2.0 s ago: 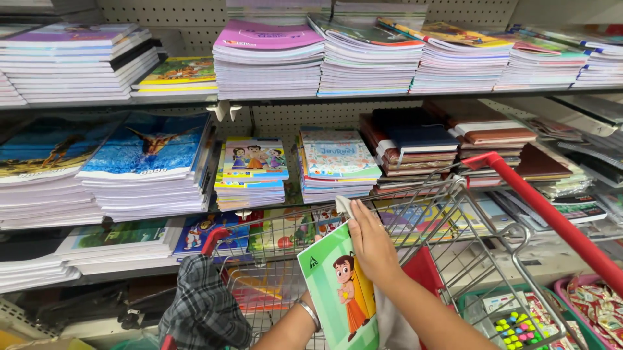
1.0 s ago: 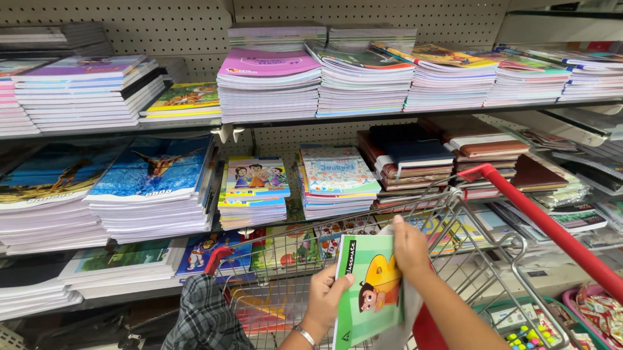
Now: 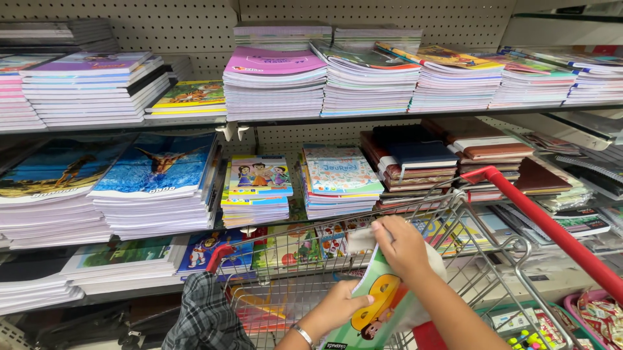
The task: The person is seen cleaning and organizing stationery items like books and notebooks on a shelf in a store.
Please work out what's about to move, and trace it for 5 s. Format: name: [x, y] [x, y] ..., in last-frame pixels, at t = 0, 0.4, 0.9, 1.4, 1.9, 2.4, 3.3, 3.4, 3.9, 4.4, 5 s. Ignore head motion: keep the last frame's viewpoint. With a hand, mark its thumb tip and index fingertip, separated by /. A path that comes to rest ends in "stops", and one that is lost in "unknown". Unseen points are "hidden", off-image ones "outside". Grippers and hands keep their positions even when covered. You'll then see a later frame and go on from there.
green notebook with letter B: [370, 303] [381, 318] [370, 299] [393, 320] [397, 311] [389, 285] [339, 217] [342, 218] [355, 202] [359, 185] [353, 158]
off-white cleaning cloth: [428, 272] [425, 268] [413, 293] [417, 266] [369, 255] [446, 261] [406, 317] [387, 312] [369, 295] [386, 283] [391, 252]
left hand: [372, 300]/[377, 295] [378, 302]/[381, 301] [361, 278]/[367, 275] [380, 309]/[376, 300] [385, 307]/[379, 311] [368, 290]/[366, 290] [308, 240]/[312, 234] [310, 238]/[314, 232] [326, 237]/[318, 221] [331, 215]/[325, 203] [331, 188]/[325, 185]
right hand: [374, 229]/[377, 230] [358, 244]/[368, 253] [385, 226]/[390, 239] [347, 271]/[366, 279] [379, 231]/[385, 247] [409, 225]/[410, 242] [374, 290]/[363, 270] [359, 279]/[348, 269] [394, 220]/[384, 228] [387, 212]/[382, 212] [380, 188]/[379, 204]

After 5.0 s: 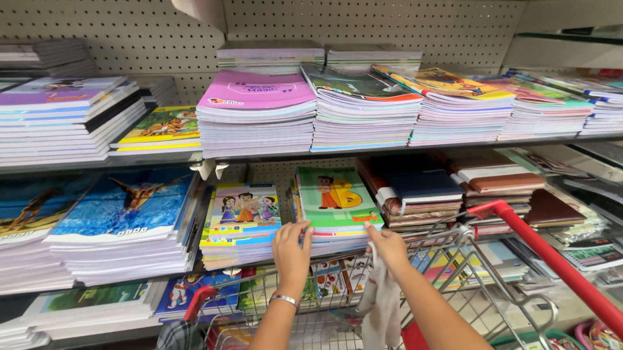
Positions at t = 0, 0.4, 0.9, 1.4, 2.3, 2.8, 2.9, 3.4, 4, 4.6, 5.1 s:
off-white cleaning cloth: [381, 299] [374, 309] [341, 335] [319, 346] outside hidden hidden hidden hidden outside outside
yellow-blue notebook with three cartoon children: [245, 208] [245, 208] [245, 208] [245, 208] [245, 208] [245, 208] [245, 208] [246, 222] [250, 220] [248, 215] [245, 207]
left hand: [312, 230]/[306, 225] [311, 239]/[309, 219] [330, 316]/[321, 281] [312, 335]/[309, 327] [306, 314]/[305, 294] [234, 247]/[230, 221] [231, 250]/[227, 224] [220, 255]/[210, 248] [220, 248]/[222, 240] [228, 238]/[219, 232] [226, 225]/[212, 214]
right hand: [368, 225]/[368, 241] [364, 237]/[364, 259] [331, 277]/[323, 266] [392, 260]/[389, 251] [369, 343]/[368, 329] [262, 247]/[257, 210] [264, 249]/[257, 212] [281, 255]/[268, 244] [280, 244]/[289, 226] [288, 226]/[292, 212] [279, 225]/[290, 214]

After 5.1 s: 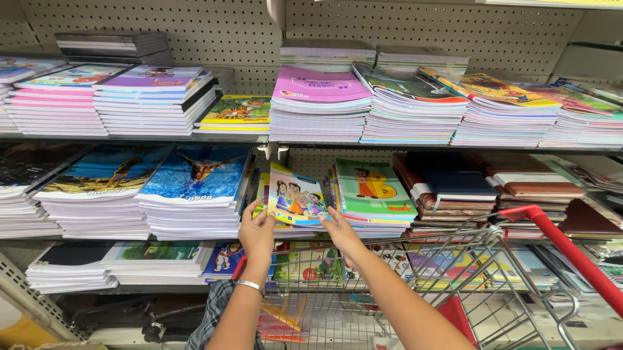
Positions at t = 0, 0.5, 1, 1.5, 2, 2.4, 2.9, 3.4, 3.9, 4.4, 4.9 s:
yellow-blue notebook with three cartoon children: [296, 197] [306, 190] [320, 315] outside outside outside outside outside hidden hidden hidden
purple notebook with boxing cartoon: hidden hidden [281, 220] [281, 220] [281, 220] [281, 220] [278, 241] [302, 311] outside outside [283, 333]
left hand: [273, 213]/[261, 201] [273, 221]/[261, 204] outside/[303, 345] outside outside [250, 259]/[263, 261] [247, 265]/[256, 271] [280, 341]/[283, 332] outside outside [292, 308]/[293, 298]
right hand: [321, 218]/[330, 208] [328, 214]/[329, 206] [353, 327]/[342, 314] outside outside [312, 262]/[300, 265] [316, 261]/[310, 265] [329, 331]/[324, 313] outside outside [305, 304]/[304, 295]

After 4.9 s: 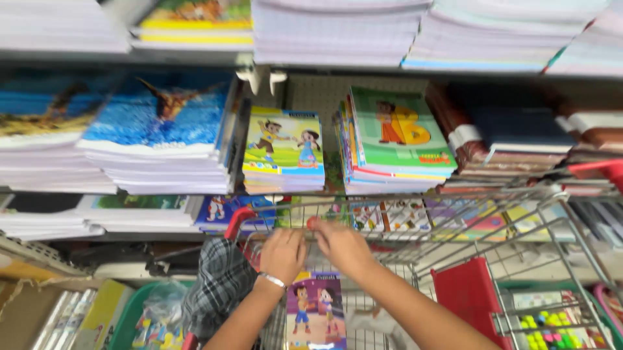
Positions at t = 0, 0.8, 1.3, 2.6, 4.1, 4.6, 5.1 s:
yellow-green notebook with two dancing children: [284, 141] [280, 123] [275, 119] [272, 122] [307, 330] [306, 330] [302, 312]
left hand: [302, 241]/[303, 231] [262, 166]/[269, 158] [257, 147]/[252, 133] [253, 131]/[253, 128] unknown
right hand: [318, 238]/[316, 227] [315, 157]/[302, 151] [297, 141]/[295, 134] [280, 155]/[292, 154] [334, 342]/[335, 326] [330, 329]/[335, 326] [287, 187]/[285, 162]

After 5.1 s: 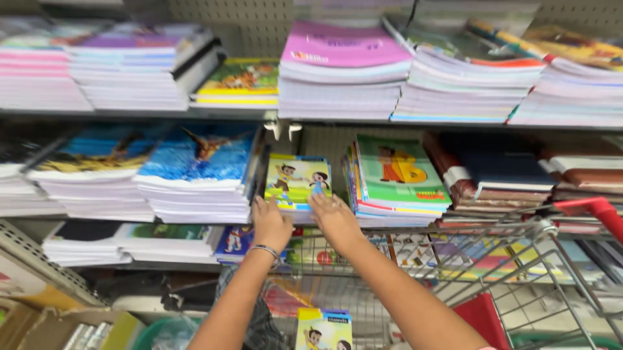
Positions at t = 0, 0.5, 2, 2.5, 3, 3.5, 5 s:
yellow-green notebook with two dancing children: [298, 182] [304, 167] outside outside [324, 326] hidden hidden
purple-brown notebook with cartoon group: hidden hidden [302, 194] [302, 194] [302, 194] [308, 171] [323, 331]
left hand: [282, 211]/[272, 193] [277, 180]/[266, 167] outside outside [285, 219]/[260, 200] [299, 184]/[283, 171] outside
right hand: [312, 215]/[311, 193] [312, 199]/[312, 185] outside outside [312, 220]/[311, 200] [319, 218]/[314, 190] [341, 349]/[342, 333]

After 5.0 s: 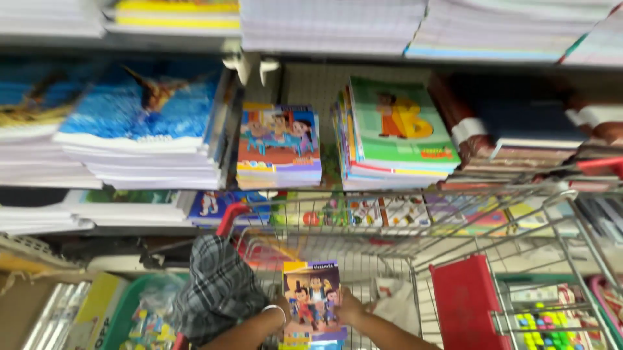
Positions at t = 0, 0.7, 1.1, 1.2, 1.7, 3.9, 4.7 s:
purple notebook with cartoon children at a blue table: [278, 136] [278, 136] [278, 136] [278, 136] [276, 131] [313, 284] hidden
left hand: outside/[300, 337] [296, 246]/[297, 236] [266, 167]/[236, 145] [266, 160]/[232, 143] [265, 144]/[232, 127] [291, 283]/[286, 277] [257, 160]/[236, 146]
right hand: [331, 309]/[332, 293] [318, 270]/[313, 253] [301, 174]/[295, 144] [306, 175]/[298, 146] [304, 172]/[297, 147] [329, 285]/[332, 272] [298, 184]/[296, 156]

